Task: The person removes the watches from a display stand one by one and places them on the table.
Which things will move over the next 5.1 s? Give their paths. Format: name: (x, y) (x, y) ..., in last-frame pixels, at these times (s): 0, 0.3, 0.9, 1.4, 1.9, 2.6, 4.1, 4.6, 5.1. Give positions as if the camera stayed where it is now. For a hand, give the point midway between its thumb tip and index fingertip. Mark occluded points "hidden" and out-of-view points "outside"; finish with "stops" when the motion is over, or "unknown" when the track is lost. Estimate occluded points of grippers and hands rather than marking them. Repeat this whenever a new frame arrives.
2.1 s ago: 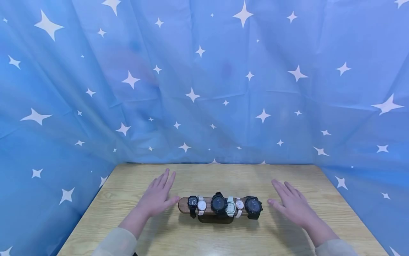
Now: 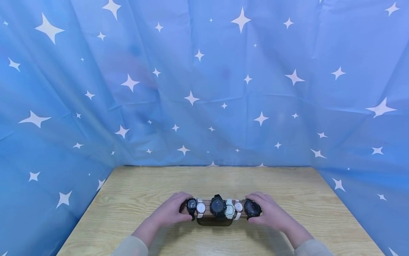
chunky black sports watch: (252, 208) (255, 209) (260, 214) (259, 223) (259, 231) (255, 239) stops
right hand: (252, 209) (254, 210) (259, 215) (262, 224) (263, 231) (262, 238) (261, 217) (253, 209) (246, 210)

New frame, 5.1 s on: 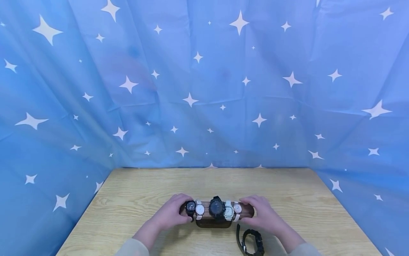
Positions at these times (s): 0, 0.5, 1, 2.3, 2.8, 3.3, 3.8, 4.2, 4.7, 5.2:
small rose-gold watch: (238, 209) (238, 209) (237, 209) (249, 210) (251, 211) (252, 212) (254, 212) (258, 212) (260, 216) (259, 219)
right hand: (245, 211) (242, 212) (239, 211) (250, 212) (253, 212) (254, 213) (256, 213) (260, 214) (263, 218) (261, 221)

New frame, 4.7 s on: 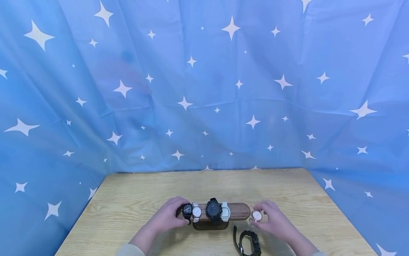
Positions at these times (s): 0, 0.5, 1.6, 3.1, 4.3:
small rose-gold watch: (256, 216) (255, 219) (239, 234) (223, 245) (221, 246)
right hand: (258, 218) (257, 221) (243, 233) (234, 247) (233, 243)

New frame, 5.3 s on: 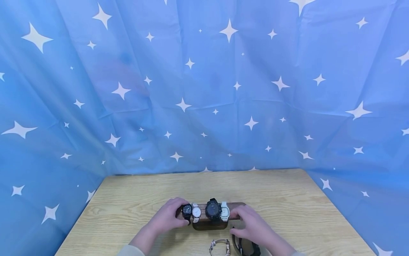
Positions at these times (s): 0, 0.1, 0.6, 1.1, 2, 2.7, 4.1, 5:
pale mint square watch: (224, 212) (224, 212) (224, 212) (224, 212) (225, 212) (226, 212) (234, 211) (242, 211)
right hand: (235, 225) (235, 223) (232, 217) (230, 214) (229, 213) (230, 213) (240, 214) (248, 214)

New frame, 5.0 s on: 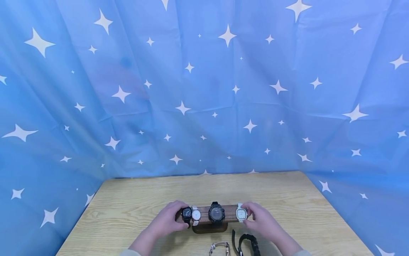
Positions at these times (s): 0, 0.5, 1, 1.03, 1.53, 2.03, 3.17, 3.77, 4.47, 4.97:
pale mint square watch: (242, 213) (245, 214) (245, 214) (245, 213) (246, 214) (249, 214) (255, 218) (253, 222) (245, 224) (239, 227)
right hand: (247, 216) (251, 215) (248, 215) (248, 215) (250, 215) (253, 216) (259, 222) (256, 226) (248, 227) (240, 230)

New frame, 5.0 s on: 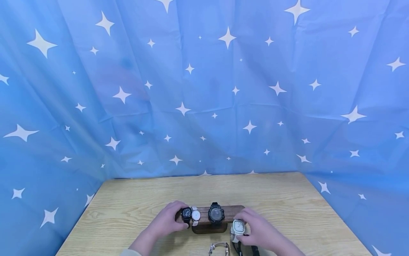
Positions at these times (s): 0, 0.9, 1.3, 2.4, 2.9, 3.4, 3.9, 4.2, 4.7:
pale mint square watch: (238, 228) (222, 235) (217, 237) (202, 244) (196, 248) (194, 250) stops
right hand: (240, 230) (228, 236) (224, 238) (212, 246) (207, 249) (205, 252) (205, 253) (205, 253) (209, 248)

